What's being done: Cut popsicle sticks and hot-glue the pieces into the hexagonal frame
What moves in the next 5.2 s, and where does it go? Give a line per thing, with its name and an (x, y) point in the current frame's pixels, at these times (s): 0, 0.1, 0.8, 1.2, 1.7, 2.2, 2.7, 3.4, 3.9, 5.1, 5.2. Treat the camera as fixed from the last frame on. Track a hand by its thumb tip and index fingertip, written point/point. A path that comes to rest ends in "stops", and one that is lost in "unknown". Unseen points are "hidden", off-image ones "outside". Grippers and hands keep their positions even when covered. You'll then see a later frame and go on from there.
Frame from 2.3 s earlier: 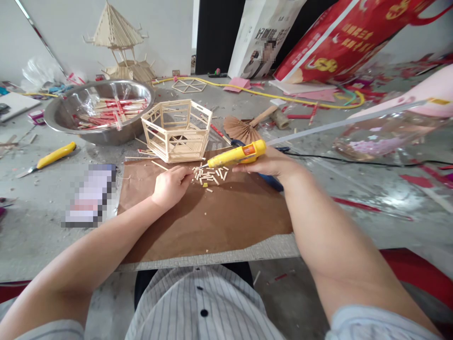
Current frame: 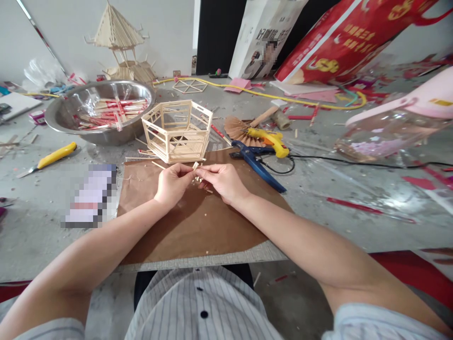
short wooden stick piece: (195, 166) (195, 166) (197, 167) (203, 159) (208, 156) (206, 156) stops
left hand: (197, 173)/(193, 175) (197, 173)/(193, 175) (196, 170)/(196, 172) (194, 169)/(195, 175) (201, 182)/(195, 170) stops
right hand: (192, 172)/(191, 170) (192, 172)/(191, 170) (193, 173)/(195, 173) (202, 164)/(202, 162) (210, 158)/(209, 158) (208, 157)/(206, 158) (207, 157)/(205, 158) (206, 157)/(205, 159) stops

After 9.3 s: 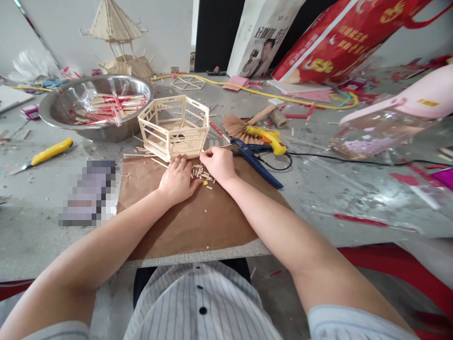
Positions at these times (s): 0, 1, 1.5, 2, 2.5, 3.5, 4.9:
thin wooden stick: (160, 162) (160, 162) (167, 166) (170, 169) (184, 170) (183, 160) (188, 158)
left hand: (201, 180)/(191, 165) (188, 174)/(180, 179) (157, 165)/(159, 162) (155, 173)/(157, 174) (181, 174)/(180, 181) (170, 161)/(167, 156) (174, 161)/(170, 160)
right hand: (203, 154)/(202, 156) (211, 148)/(211, 152) (217, 148)/(214, 151) (211, 152)/(209, 156) (197, 169)/(195, 169) (197, 160)/(205, 140) (200, 154)/(204, 153)

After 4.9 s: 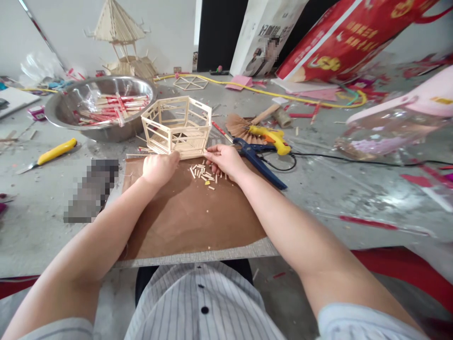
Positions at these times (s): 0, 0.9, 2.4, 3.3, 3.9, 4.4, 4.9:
thin wooden stick: (190, 158) (192, 156) (177, 171) (172, 174) stops
left hand: (176, 160)/(172, 160) (177, 158)/(173, 158) (167, 169)/(167, 170) (149, 153)/(158, 144) (143, 155)/(145, 153) unknown
right hand: (202, 154)/(206, 153) (206, 157)/(208, 154) (209, 156)/(208, 155) (203, 158)/(203, 139) (204, 162)/(209, 131) (218, 148)/(217, 131) (198, 162)/(201, 166)

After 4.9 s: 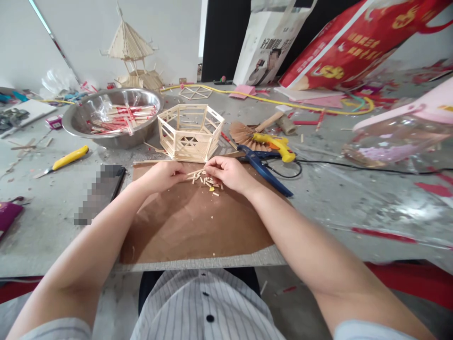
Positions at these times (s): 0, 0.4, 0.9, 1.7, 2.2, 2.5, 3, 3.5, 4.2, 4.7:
thin wooden stick: (194, 172) (192, 165) (190, 161) (191, 162) (185, 172) stops
left hand: (184, 176)/(185, 179) (176, 165)/(174, 168) (176, 160)/(172, 162) (168, 156)/(166, 154) (157, 160)/(159, 161) (154, 162)/(155, 161) (149, 157)/(156, 153) (153, 157)/(159, 150) (155, 160)/(157, 156) (152, 162)/(161, 146)

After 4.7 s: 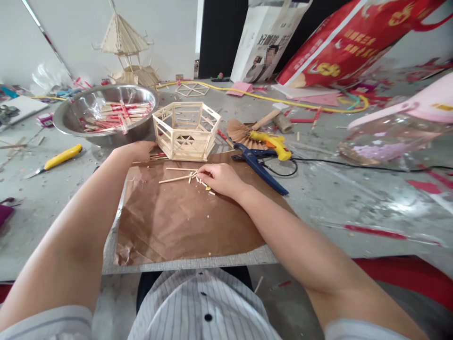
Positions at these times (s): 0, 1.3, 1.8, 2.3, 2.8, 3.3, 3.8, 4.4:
thin wooden stick: hidden (155, 156) (155, 135) (189, 158) (191, 161) stops
left hand: (148, 161)/(157, 145) (147, 164)/(147, 163) (162, 140)/(154, 137) (185, 154)/(177, 152) (174, 162)/(172, 163) (182, 160)/(179, 160) (180, 158)/(179, 158) (179, 157)/(179, 156)
right hand: (199, 175)/(197, 177) (199, 175)/(196, 177) (199, 171)/(196, 170) (198, 164)/(201, 163) (205, 163)/(207, 161) stops

